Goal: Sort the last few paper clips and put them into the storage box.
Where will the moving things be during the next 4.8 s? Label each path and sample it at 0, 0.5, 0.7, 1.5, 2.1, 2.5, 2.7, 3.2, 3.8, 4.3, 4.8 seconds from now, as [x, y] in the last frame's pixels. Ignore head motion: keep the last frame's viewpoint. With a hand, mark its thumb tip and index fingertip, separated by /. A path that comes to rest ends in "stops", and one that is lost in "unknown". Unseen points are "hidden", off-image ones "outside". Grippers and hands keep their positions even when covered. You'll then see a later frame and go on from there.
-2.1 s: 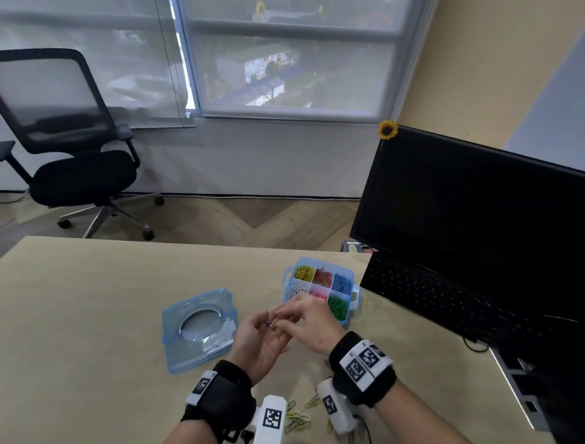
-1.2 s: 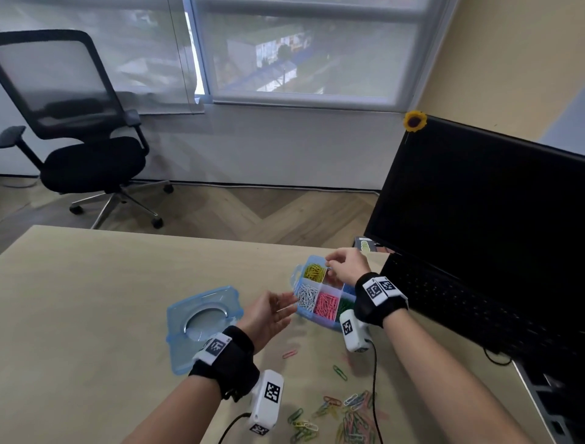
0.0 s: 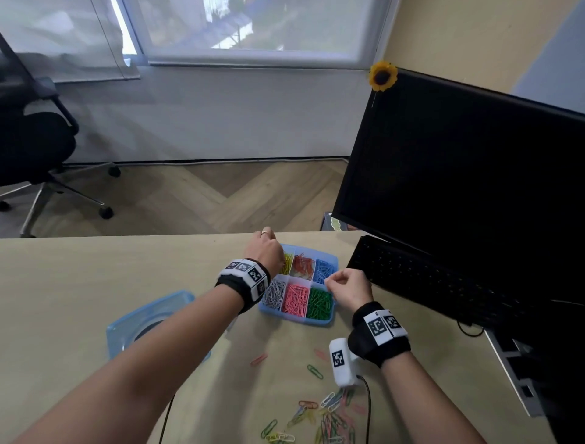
bunch of mixed-color paper clips: [320, 419] [320, 419] [320, 419] [320, 419] [320, 419] [343, 432] outside [314, 441] [314, 441] [277, 441] [270, 421]
left hand: [282, 259]/[279, 256] [280, 257]/[276, 258] [282, 261]/[276, 259] [281, 259]/[278, 243] [320, 438]/[320, 396] outside/[347, 418] [330, 442]/[334, 437] [310, 367]/[315, 370] [284, 387]/[295, 380] [256, 382]/[261, 389] [266, 394]/[274, 403]
right hand: [326, 281]/[327, 284] [325, 280]/[327, 279] [325, 281]/[327, 279] [318, 259]/[320, 252] outside/[388, 410] outside/[385, 414] outside/[386, 413] outside/[388, 415] outside/[343, 415] outside/[289, 422] [323, 412]/[316, 401]

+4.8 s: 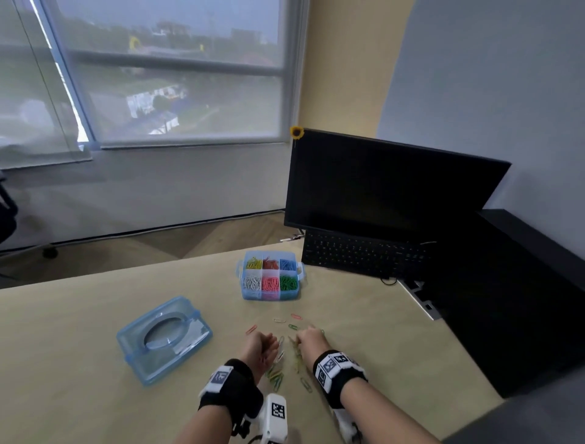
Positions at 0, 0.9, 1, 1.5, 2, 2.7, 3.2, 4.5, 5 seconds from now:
bunch of mixed-color paper clips: [271, 352] [238, 341] [236, 344] [241, 349] [261, 355] [249, 358] [260, 356] [238, 359] [238, 358]
left hand: [264, 340]/[272, 338] [236, 333]/[239, 329] [234, 334]/[238, 329] [240, 341]/[245, 335] [258, 343]/[271, 340] [249, 348]/[256, 343] [255, 343]/[272, 342] [236, 349]/[242, 343] [238, 347]/[244, 341]
right hand: [307, 343]/[300, 343] [274, 408]/[260, 347] [276, 406]/[259, 360] [288, 366]/[285, 366] [281, 342]/[273, 335] [294, 368]/[293, 365] [277, 347]/[275, 345] [268, 376]/[272, 370] [275, 360]/[276, 362]

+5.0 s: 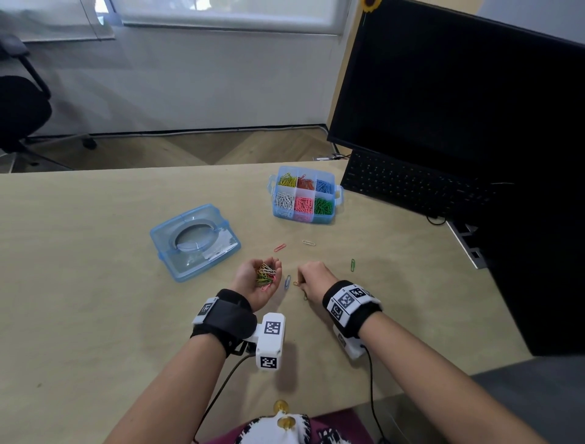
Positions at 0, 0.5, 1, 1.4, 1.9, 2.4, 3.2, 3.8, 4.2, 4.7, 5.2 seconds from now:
bunch of mixed-color paper clips: [265, 274] [281, 275] [272, 277] [271, 277] [275, 278] [293, 281] [274, 278] [285, 284] [255, 277] [245, 273] [247, 271]
green paper clip: [353, 265] [351, 265] [350, 264] [335, 296] hidden hidden hidden hidden hidden hidden hidden
left hand: [265, 263]/[273, 259] [278, 253]/[296, 254] [269, 265]/[278, 261] [271, 266]/[278, 262] [275, 267]/[283, 262] [290, 267]/[307, 267] [273, 266]/[283, 263] [283, 265]/[299, 266] [256, 264]/[264, 261] [247, 261]/[253, 257] [247, 260]/[254, 256]
right hand: [301, 281]/[301, 282] [279, 265]/[276, 257] [347, 272]/[354, 272] [337, 288]/[334, 286] [345, 309]/[335, 295] [307, 267]/[299, 254] [322, 293]/[323, 293] [291, 278]/[289, 272] [313, 244]/[312, 241] [285, 246]/[288, 242] [281, 254]/[286, 252]

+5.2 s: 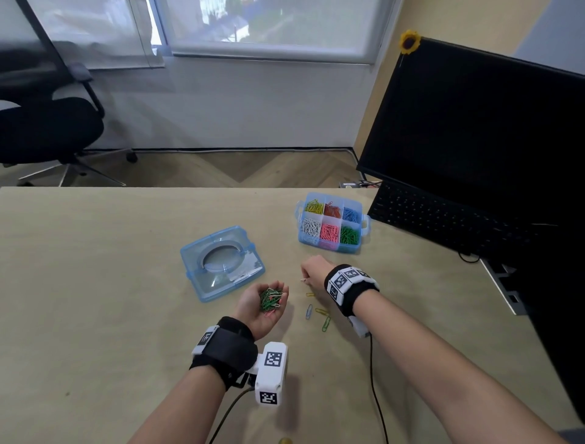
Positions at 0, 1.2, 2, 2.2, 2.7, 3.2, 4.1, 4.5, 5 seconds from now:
right hand: [304, 280]/[309, 279] [318, 317]/[319, 308] [328, 312]/[323, 308] [329, 313]/[324, 307] [335, 313]/[326, 305] [331, 297]/[331, 302] [322, 273]/[319, 277] [312, 295]/[316, 295] [318, 282]/[314, 292]

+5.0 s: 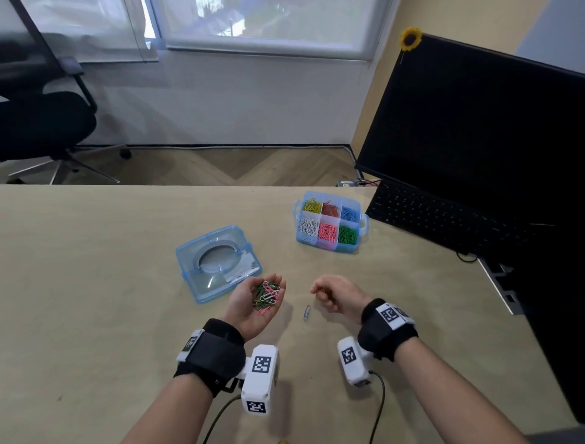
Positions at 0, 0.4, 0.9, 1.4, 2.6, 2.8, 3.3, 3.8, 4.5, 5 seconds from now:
bunch of mixed-color paper clips: [266, 295] [252, 289] [237, 300] [247, 291] [247, 289] [247, 290] [271, 278] [288, 275] [295, 278] [290, 280]
blue paper clip: [306, 313] [303, 315] [318, 290] hidden hidden hidden hidden hidden hidden hidden
left hand: [267, 279]/[277, 275] [254, 274]/[262, 270] [240, 283]/[247, 278] [247, 274]/[255, 271] [248, 274]/[255, 270] [247, 274]/[255, 270] [270, 265]/[285, 261] [289, 262]/[310, 256] [290, 264]/[307, 260] [290, 266]/[310, 264]
right hand: [316, 283]/[313, 293] [303, 316]/[305, 310] [316, 285]/[321, 292] [345, 217]/[342, 222] [355, 216]/[350, 211] [351, 219]/[345, 214] [321, 194]/[320, 187] [296, 279]/[294, 268] [331, 250]/[320, 251] [295, 271]/[293, 264]

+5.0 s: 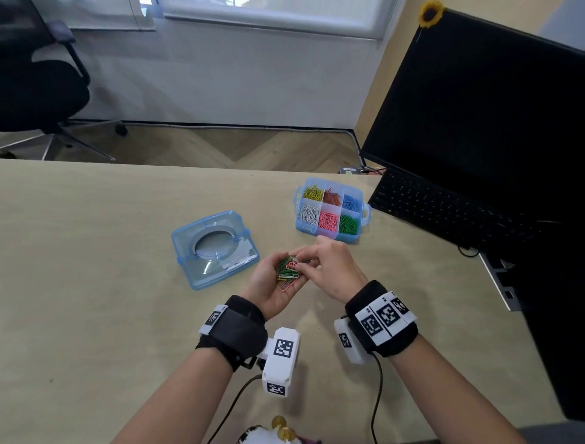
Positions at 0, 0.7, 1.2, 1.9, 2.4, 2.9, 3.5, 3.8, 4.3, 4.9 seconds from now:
bunch of mixed-color paper clips: [288, 270] [289, 267] [292, 266] [288, 266] [285, 263] [276, 264] [278, 260] [285, 266] [292, 267] [296, 272]
left hand: [288, 256]/[309, 255] [287, 253]/[310, 247] [294, 250]/[310, 251] [289, 249]/[306, 250] [286, 249]/[302, 248] [276, 249]/[293, 246] [274, 247]/[295, 243] [288, 247]/[309, 254] [292, 253]/[318, 251] [300, 256]/[314, 256]
right hand: [294, 262]/[291, 254] [303, 264]/[298, 251] [307, 248]/[307, 248] [304, 258]/[300, 258] [304, 247]/[306, 253] [321, 201]/[320, 207] [318, 203]/[309, 204] [295, 259]/[288, 247] [319, 247]/[314, 243] [305, 252]/[304, 247]

